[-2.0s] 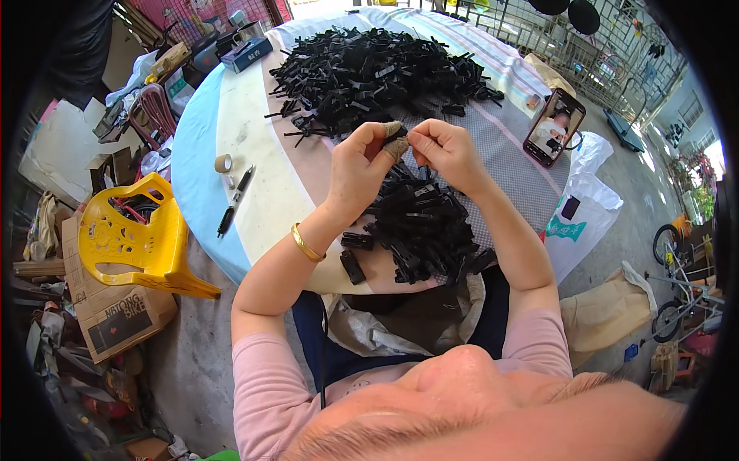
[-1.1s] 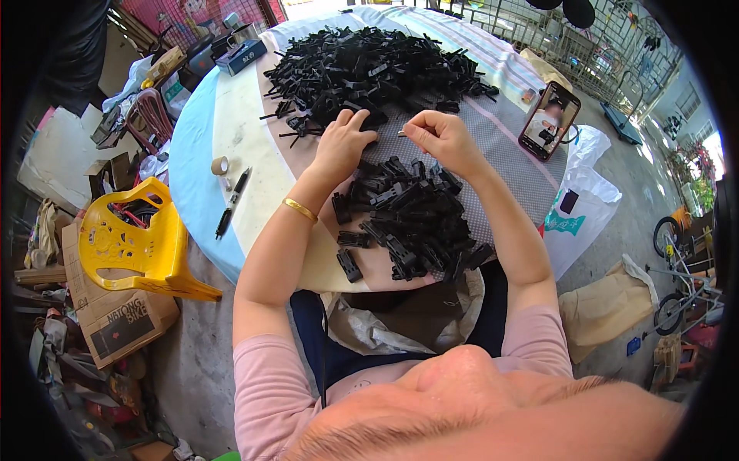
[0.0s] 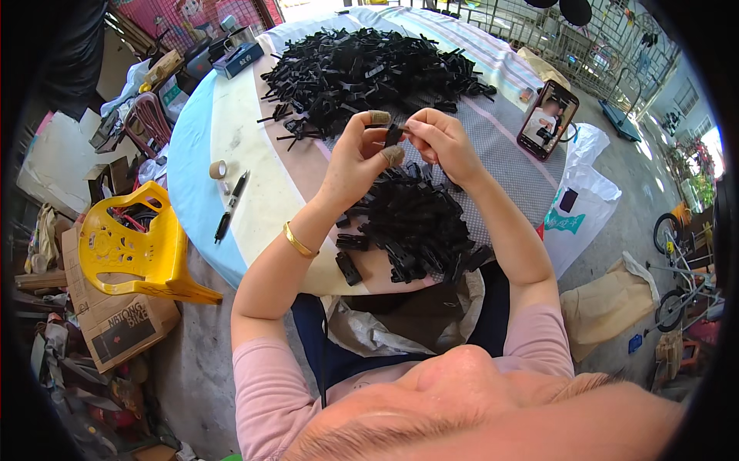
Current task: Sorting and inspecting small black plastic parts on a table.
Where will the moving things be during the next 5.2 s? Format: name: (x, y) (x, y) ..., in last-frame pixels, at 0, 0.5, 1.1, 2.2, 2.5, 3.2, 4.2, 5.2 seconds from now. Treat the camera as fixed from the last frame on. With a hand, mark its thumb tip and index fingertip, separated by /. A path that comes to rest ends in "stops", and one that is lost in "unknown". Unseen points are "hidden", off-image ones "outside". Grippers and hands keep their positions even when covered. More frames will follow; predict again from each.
thin metal pick tool: (403, 128) (398, 137) (412, 135) (400, 136) (397, 136) (383, 169) (394, 139) (412, 138)
small black plastic part: (393, 136) (379, 143) (394, 149) (390, 148) hidden hidden hidden hidden
small black plastic part: hidden hidden hidden hidden hidden (382, 130) (382, 134) (396, 151)
left hand: (396, 151)/(387, 124) (387, 146)/(381, 137) (385, 143)/(390, 121) (395, 163)/(394, 132) (373, 152)/(375, 134) (377, 141)/(372, 112) (385, 147)/(380, 127) (391, 150)/(400, 125)
right hand: (404, 131)/(405, 135) (396, 140)/(392, 149) (398, 146)/(403, 134) (412, 126)/(402, 138) (402, 129)/(399, 136) (389, 173)/(388, 163) (396, 136)/(392, 144) (397, 146)/(402, 137)

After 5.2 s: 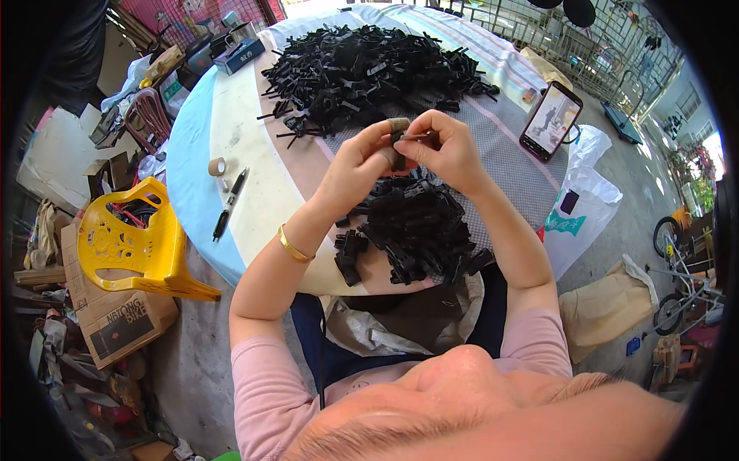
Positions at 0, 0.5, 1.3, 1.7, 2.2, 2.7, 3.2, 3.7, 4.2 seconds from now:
thin metal pick tool: (413, 137) (394, 138) (410, 125) (407, 127) (409, 119) (402, 125) (395, 132) (403, 132) (411, 132)
small black plastic part: (397, 150) (384, 134) hidden hidden hidden hidden hidden hidden hidden
small black plastic part: hidden hidden (375, 119) (370, 120) (377, 128) (403, 138) (391, 126) (381, 138) (379, 139)
left hand: (392, 149)/(401, 124) (393, 147)/(387, 125) (364, 143)/(380, 127) (355, 148)/(370, 141) (372, 136)/(380, 128) (399, 154)/(392, 132) (386, 142)/(387, 119) (385, 139)/(382, 129) (370, 128)/(381, 116)
right hand: (399, 145)/(404, 136) (399, 135)/(390, 140) (416, 122)/(411, 123) (411, 126)/(408, 125) (412, 120)/(410, 116) (411, 126)/(399, 124) (403, 131)/(400, 136) (397, 138)/(393, 148) (400, 139)/(405, 132)

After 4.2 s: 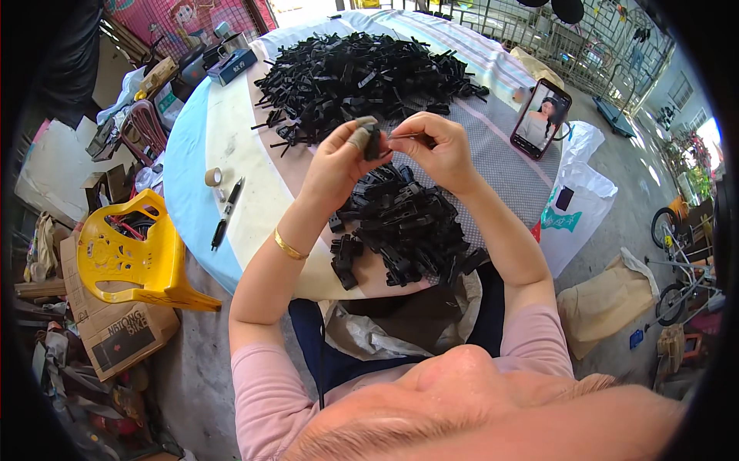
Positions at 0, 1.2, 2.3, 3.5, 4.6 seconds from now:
thin metal pick tool: (403, 136) hidden (385, 148) hidden (412, 143)
small black plastic part: hidden hidden (353, 121) (369, 147) (399, 164)
left hand: (362, 133)/(373, 121) (384, 151)/(377, 133) (358, 136)/(361, 104) (377, 148)/(372, 135) (392, 169)/(398, 162)
right hand: (392, 143)/(396, 136) (393, 139)/(386, 146) (379, 156)/(375, 142) (386, 144)/(378, 150) (405, 152)/(395, 141)

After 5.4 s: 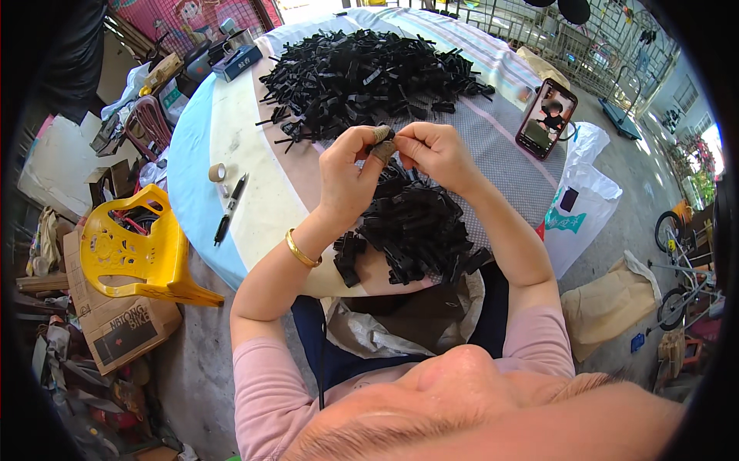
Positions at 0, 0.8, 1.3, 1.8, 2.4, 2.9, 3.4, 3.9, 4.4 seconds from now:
small black plastic part: hidden (364, 130) (398, 128) (391, 146) (384, 132) (384, 133) (376, 142) stops
left hand: (381, 147)/(378, 136) (352, 149)/(366, 136) (380, 149)/(388, 145) (379, 148)/(390, 140) (389, 149)/(380, 122) (385, 144)/(380, 127) (381, 148)/(378, 137) (368, 134)/(379, 116) (392, 154)/(383, 132)
right hand: (396, 143)/(393, 148) (398, 140)/(401, 137) (408, 125)/(398, 120) (398, 137)/(387, 125) (398, 137)/(396, 140) (396, 137)/(394, 140) (390, 142)/(387, 148) (393, 154)/(400, 142) (399, 132)/(393, 143)

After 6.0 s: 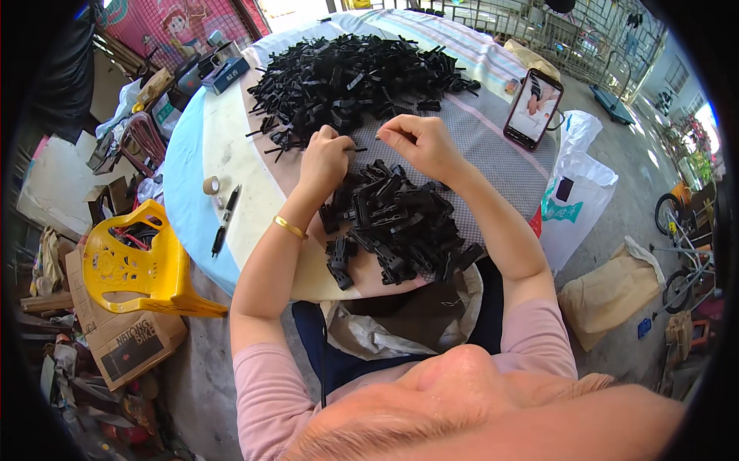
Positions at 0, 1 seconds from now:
small black plastic part: (351, 150) (367, 141)
left hand: (349, 151)/(352, 144) (369, 153)/(373, 126)

